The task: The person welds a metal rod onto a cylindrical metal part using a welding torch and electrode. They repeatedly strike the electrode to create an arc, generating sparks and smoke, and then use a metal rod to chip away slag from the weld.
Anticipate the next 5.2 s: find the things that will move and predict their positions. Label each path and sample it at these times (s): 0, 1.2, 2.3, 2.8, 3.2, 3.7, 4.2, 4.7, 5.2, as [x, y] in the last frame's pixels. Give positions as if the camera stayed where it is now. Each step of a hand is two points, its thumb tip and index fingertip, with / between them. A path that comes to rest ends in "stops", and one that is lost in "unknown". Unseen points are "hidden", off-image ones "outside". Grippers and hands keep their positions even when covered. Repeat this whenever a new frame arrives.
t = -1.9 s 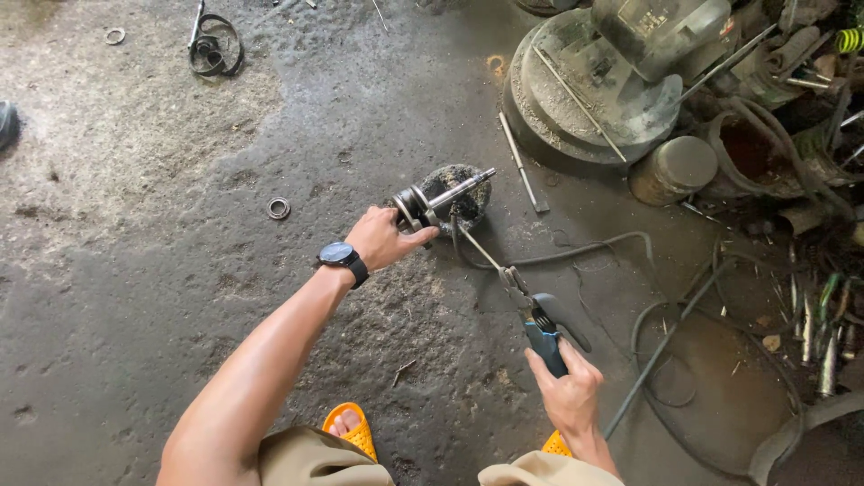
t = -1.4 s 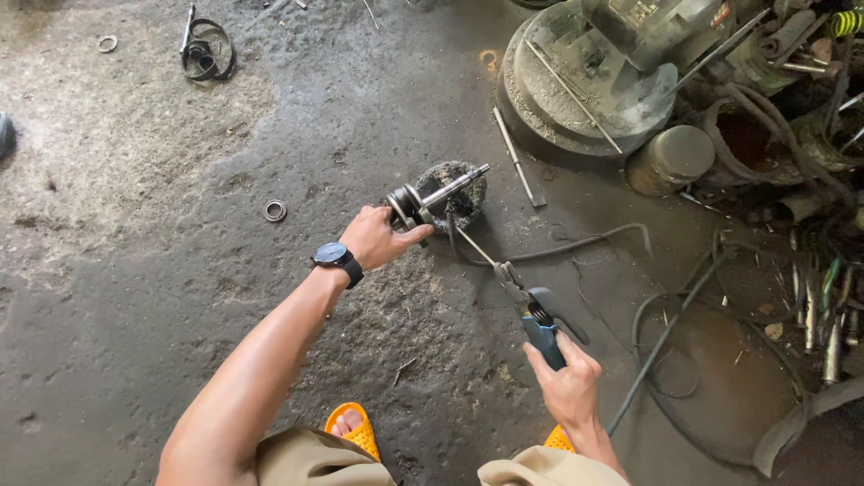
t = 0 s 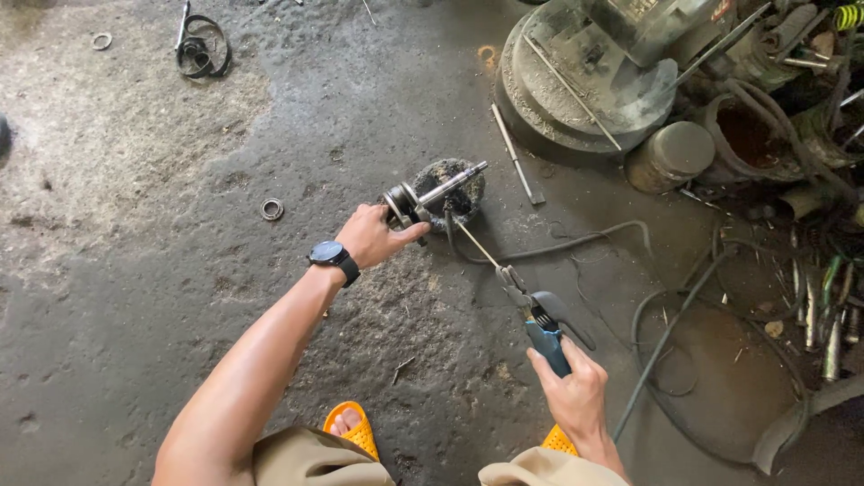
welding electrode holder with electrode: [533, 315] [535, 315] [649, 322] [589, 338] [586, 334] [582, 334] [579, 332] stops
right hand: [533, 352]/[548, 335] [539, 356]/[552, 338] [622, 360]/[640, 351] [582, 371]/[606, 360] [582, 377]/[592, 358] [583, 387]/[577, 364] [580, 391]/[578, 357] [575, 393]/[587, 358] [572, 382]/[585, 356]

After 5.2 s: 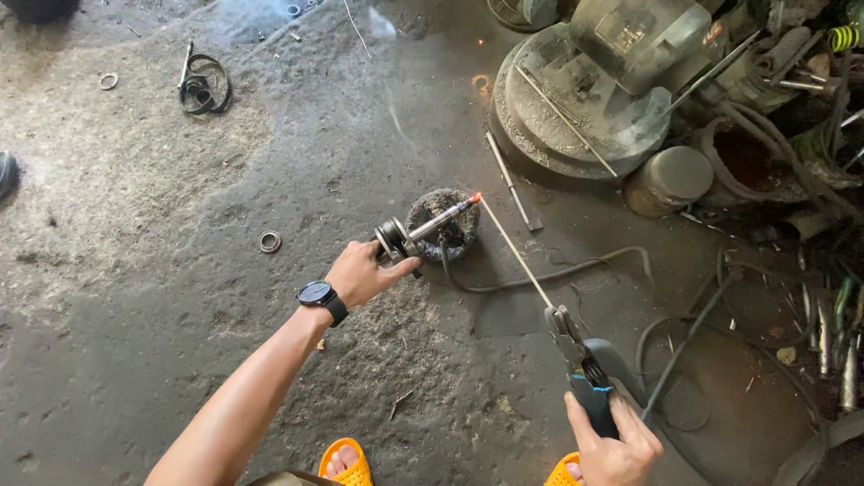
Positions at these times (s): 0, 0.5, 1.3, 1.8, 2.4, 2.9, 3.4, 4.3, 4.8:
welding electrode holder with electrode: [578, 362] [575, 363] [579, 361] [575, 359] [575, 361] [577, 358] [575, 357] [548, 379] [530, 369]
left hand: [414, 264]/[390, 260] [408, 263]/[407, 254] [410, 257]/[392, 258] [405, 248]/[387, 262] [407, 247]/[398, 259] [413, 260]/[394, 254] [406, 250]/[388, 261] unknown
right hand: [572, 419]/[584, 392] [576, 406]/[595, 390] [569, 400]/[596, 390] [568, 399]/[594, 387] [566, 399]/[598, 382] [569, 395]/[596, 381] [568, 395]/[594, 383] [539, 420]/[565, 408] [529, 412]/[563, 388]

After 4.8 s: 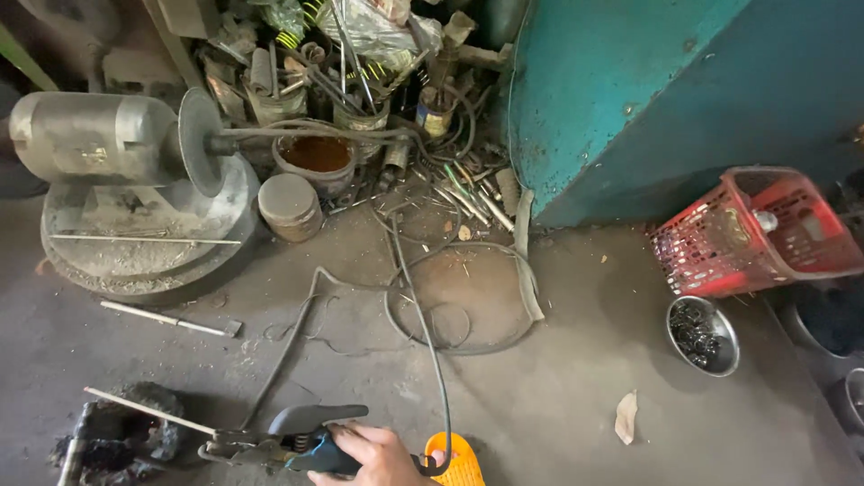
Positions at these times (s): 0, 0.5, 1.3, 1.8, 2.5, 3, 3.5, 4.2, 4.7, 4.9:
welding electrode holder with electrode: [283, 451] [297, 447] [313, 425] [310, 424] [314, 421] [308, 420] [305, 424] [302, 423] stops
right hand: [317, 477]/[322, 428] [323, 475]/[329, 435] [332, 456]/[337, 425] [332, 455]/[337, 423] [334, 450]/[337, 417] [329, 450]/[334, 420] [327, 453]/[329, 424] [324, 453]/[334, 427] [320, 456]/[328, 431] [319, 458]/[324, 434]

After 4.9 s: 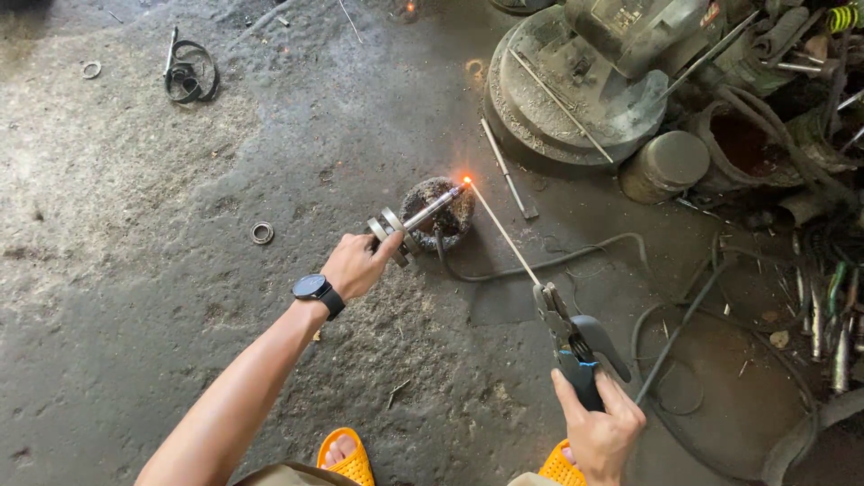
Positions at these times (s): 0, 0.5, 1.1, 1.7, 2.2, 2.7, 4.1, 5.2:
left hand: [398, 236]/[382, 256] [401, 236]/[395, 253] [395, 236]/[382, 250] [394, 232]/[376, 263] [403, 241]/[393, 256] [396, 235]/[380, 249] [391, 231]/[372, 257] [403, 246]/[395, 241]

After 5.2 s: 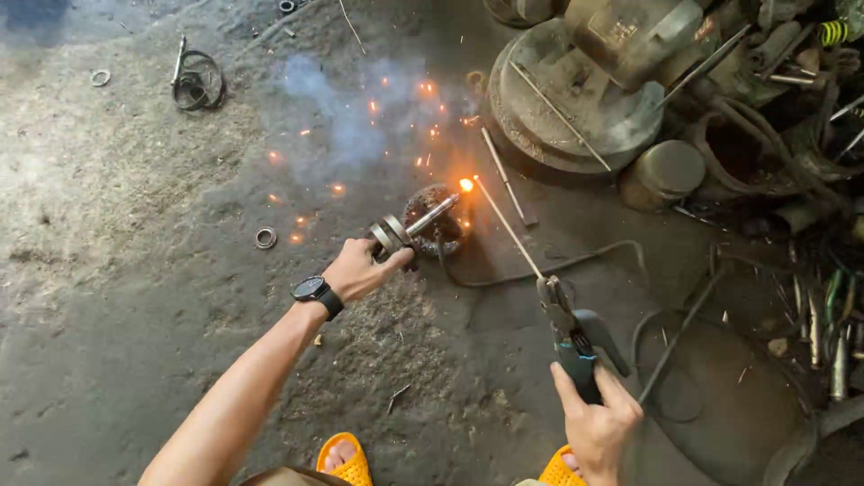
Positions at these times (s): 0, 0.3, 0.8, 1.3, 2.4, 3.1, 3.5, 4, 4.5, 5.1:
welding electrode holder with electrode: [567, 333] [566, 337] [562, 337] [562, 337] [563, 335] [567, 336] [563, 334] [563, 335] [579, 349] [565, 333]
left hand: [407, 254]/[399, 249] [398, 245]/[386, 255] [390, 234]/[371, 268] [391, 234]/[378, 264] [395, 237]/[372, 266] [399, 245]/[376, 269] [400, 247]/[386, 263] [395, 239]/[372, 269] stops

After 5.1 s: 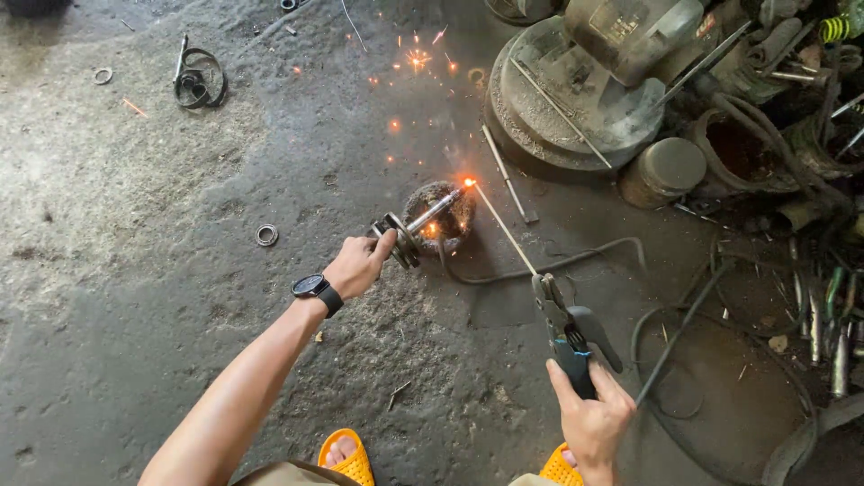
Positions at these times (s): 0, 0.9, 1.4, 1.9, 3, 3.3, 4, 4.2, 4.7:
steel crankshaft: [408, 229] [409, 229] [409, 229] [410, 227] [361, 319] [351, 337] [365, 291] [364, 287] [367, 283]
welding electrode holder with electrode: [563, 329] [562, 329] [709, 338] [775, 335] [767, 352] stops
slim metal chipping hammer: [506, 175] [506, 175] [506, 175] [506, 175] [509, 155] [516, 167] [411, 202] [409, 242] [393, 266]
right hand: [556, 366]/[572, 357] [553, 362]/[574, 350] [686, 361]/[688, 369] [774, 369]/[810, 350] [522, 175]/[529, 177] [519, 199]/[528, 198] [378, 203]/[376, 198] [391, 235]/[387, 230] [377, 257]/[376, 246]

